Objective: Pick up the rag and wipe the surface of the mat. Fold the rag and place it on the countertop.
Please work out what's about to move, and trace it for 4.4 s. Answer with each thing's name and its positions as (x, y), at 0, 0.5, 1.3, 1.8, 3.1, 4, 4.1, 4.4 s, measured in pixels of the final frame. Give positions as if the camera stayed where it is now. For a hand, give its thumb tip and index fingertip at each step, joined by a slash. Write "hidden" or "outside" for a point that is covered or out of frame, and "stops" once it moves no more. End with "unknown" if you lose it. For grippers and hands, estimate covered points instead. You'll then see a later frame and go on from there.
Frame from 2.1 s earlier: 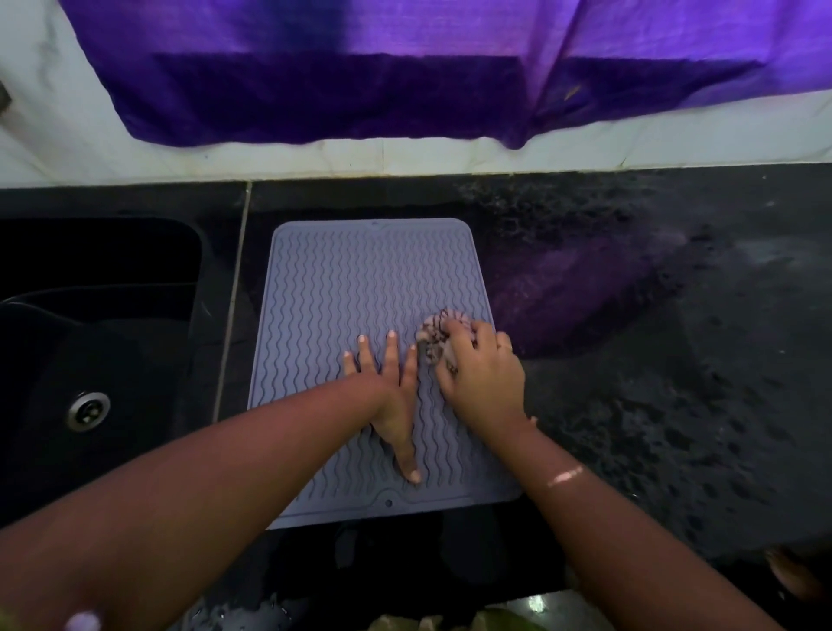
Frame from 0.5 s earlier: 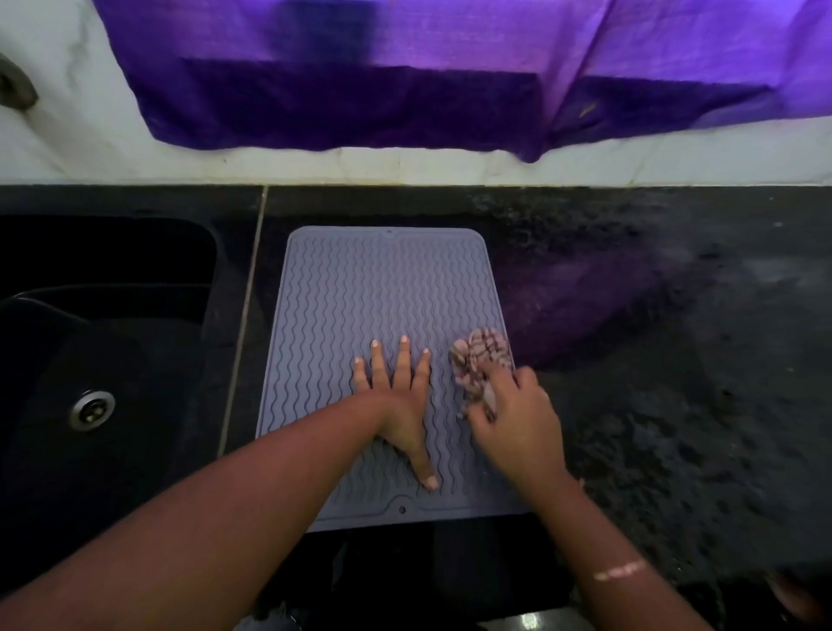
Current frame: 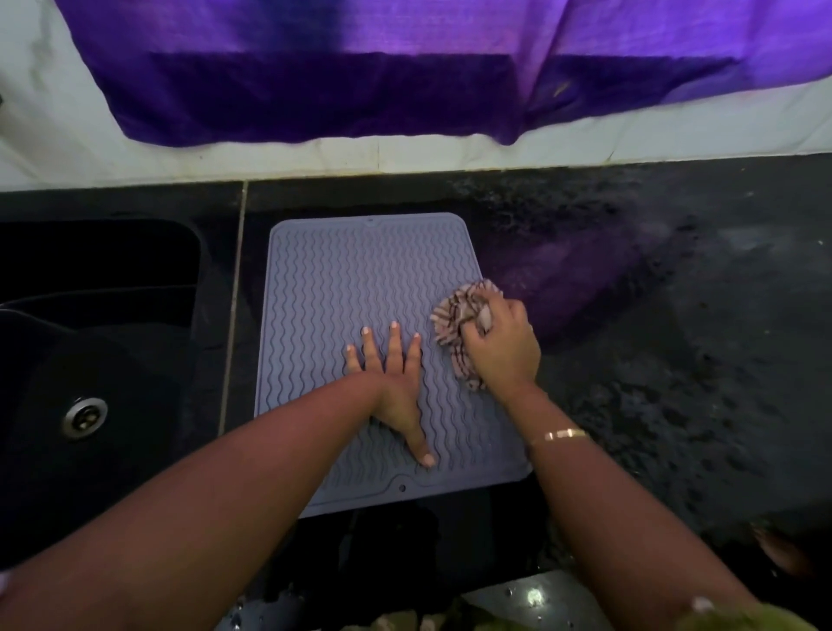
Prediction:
plaid rag: (464, 325) (478, 389) (444, 230) (472, 336) (471, 328) (473, 351) (452, 342) (432, 330)
left hand: (429, 468)/(414, 333) (429, 466)/(414, 332) (430, 460)/(411, 332) (431, 469)/(413, 332) (434, 465)/(414, 331) (440, 291)/(493, 327) (466, 312)/(485, 322) (400, 292)/(423, 310)
right hand: (469, 322)/(476, 292) (474, 427)/(485, 396) (437, 207)/(448, 192) (465, 373)/(472, 333) (470, 365)/(472, 328) (472, 362)/(500, 289) (460, 344)/(488, 279) (461, 326)/(468, 267)

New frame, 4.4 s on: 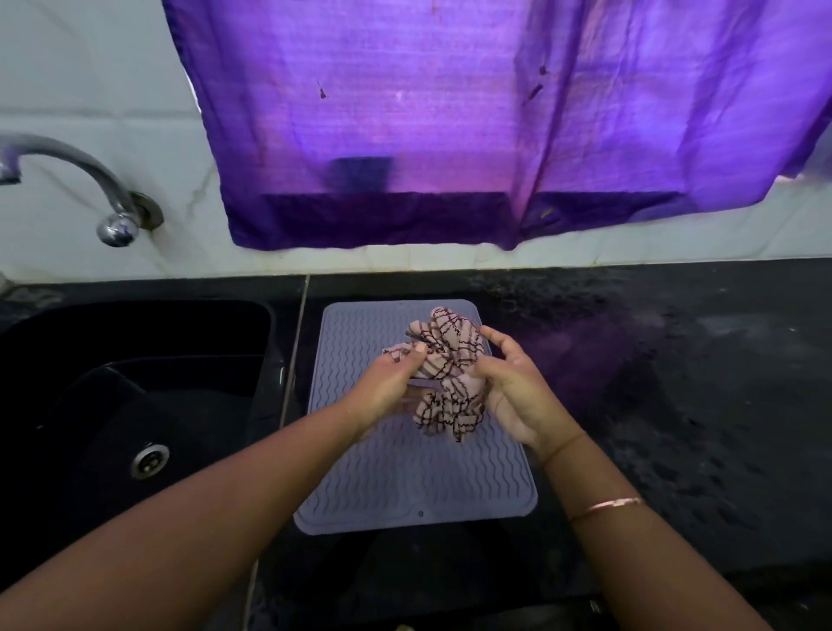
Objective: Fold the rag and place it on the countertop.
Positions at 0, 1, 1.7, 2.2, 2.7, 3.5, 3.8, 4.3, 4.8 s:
plaid rag: (446, 372) (435, 348) (384, 306) (393, 274) (407, 337) (432, 300) (424, 315) (422, 319) (409, 307)
left hand: (424, 342)/(439, 357) (401, 316)/(390, 363) (370, 222)/(376, 219) (321, 182)/(332, 191) (352, 230)/(345, 249) (374, 278)/(349, 222) (374, 293)/(382, 271) (375, 303)/(423, 268) (392, 302)/(412, 293)
right hand: (467, 368)/(472, 328) (439, 302)/(438, 290) (436, 308)/(426, 298) (434, 284)/(452, 262) (457, 247)/(418, 305) (462, 264)/(464, 246) (469, 326)/(449, 293) (465, 298)/(469, 303) (418, 309)/(420, 287)

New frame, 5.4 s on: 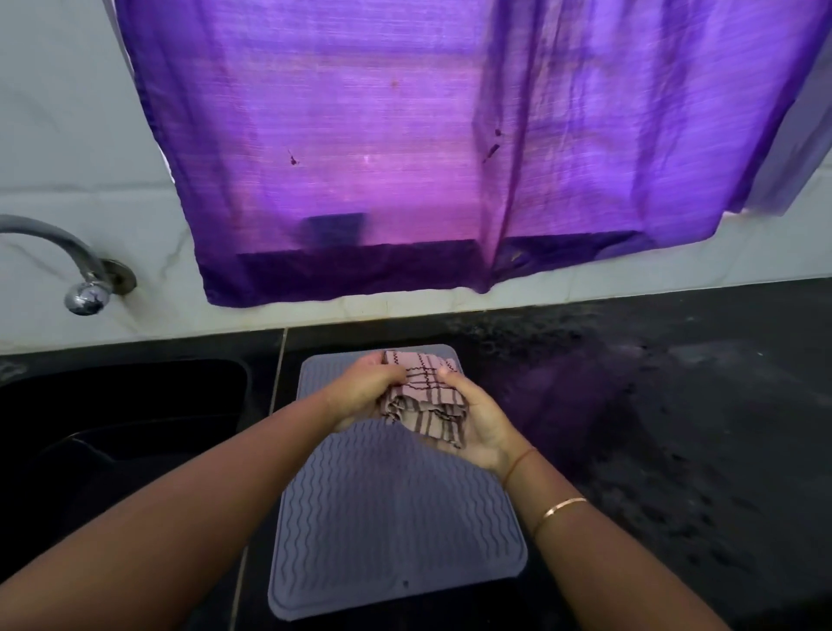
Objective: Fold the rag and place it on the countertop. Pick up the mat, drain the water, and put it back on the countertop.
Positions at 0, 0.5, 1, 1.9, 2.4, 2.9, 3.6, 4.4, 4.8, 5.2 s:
plaid rag: (424, 396) (539, 401) (537, 419) (548, 425) stops
gray ribbed silicone drying mat: (390, 458) (390, 458) (390, 458) (390, 458) (385, 443) (401, 375) (356, 247) (350, 242) (365, 261) (346, 272)
left hand: (408, 375)/(414, 371) (501, 413)/(486, 372) (430, 438)/(434, 438) (365, 593)/(354, 550) (349, 563)/(333, 571) (359, 382)/(345, 329) (265, 100)/(265, 97) (250, 130)/(258, 126) (251, 150)/(261, 150) (246, 155)/(261, 154)
right hand: (437, 373)/(410, 388) (537, 384)/(548, 375) (535, 431)/(536, 397) (387, 588)/(379, 549) (390, 543)/(391, 525) (452, 340)/(447, 340) (434, 110)/(413, 112) (419, 128)/(398, 121) (417, 154)/(399, 140) (415, 156)/(392, 145)

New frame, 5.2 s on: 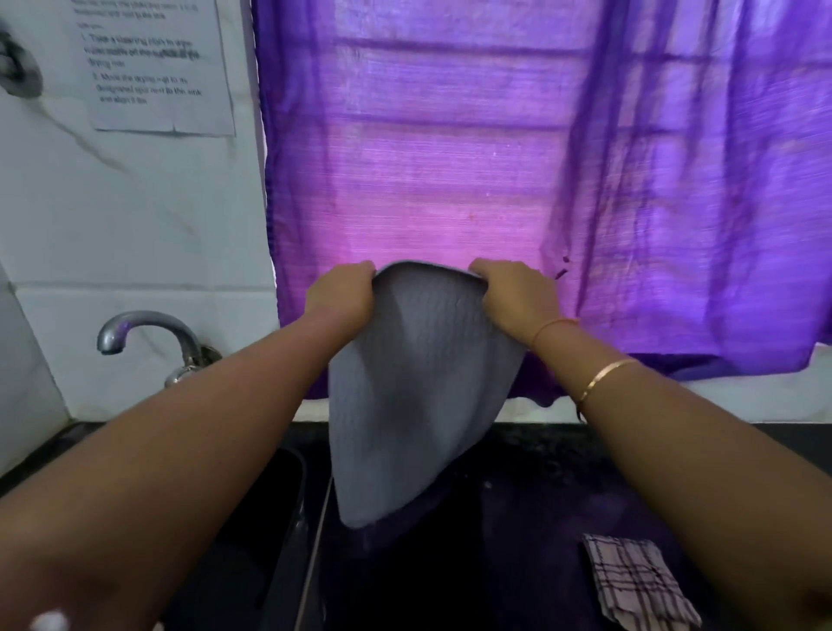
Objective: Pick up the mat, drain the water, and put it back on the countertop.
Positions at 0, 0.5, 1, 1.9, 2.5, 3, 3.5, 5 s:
gray ribbed silicone drying mat: (417, 381) (447, 400) (434, 378) (430, 401) (432, 423) (424, 445) (432, 527) (423, 588)
left hand: (351, 281)/(362, 279) (367, 298)/(378, 299) (371, 283)/(385, 271) (363, 306)/(369, 296) (374, 288)/(369, 284) (363, 480)/(381, 470) outside/(396, 591) outside
right hand: (498, 288)/(476, 276) (515, 302)/(488, 287) (526, 282)/(500, 253) (518, 299)/(497, 286) (512, 285)/(478, 281) (508, 470)/(488, 460) outside/(480, 610) outside

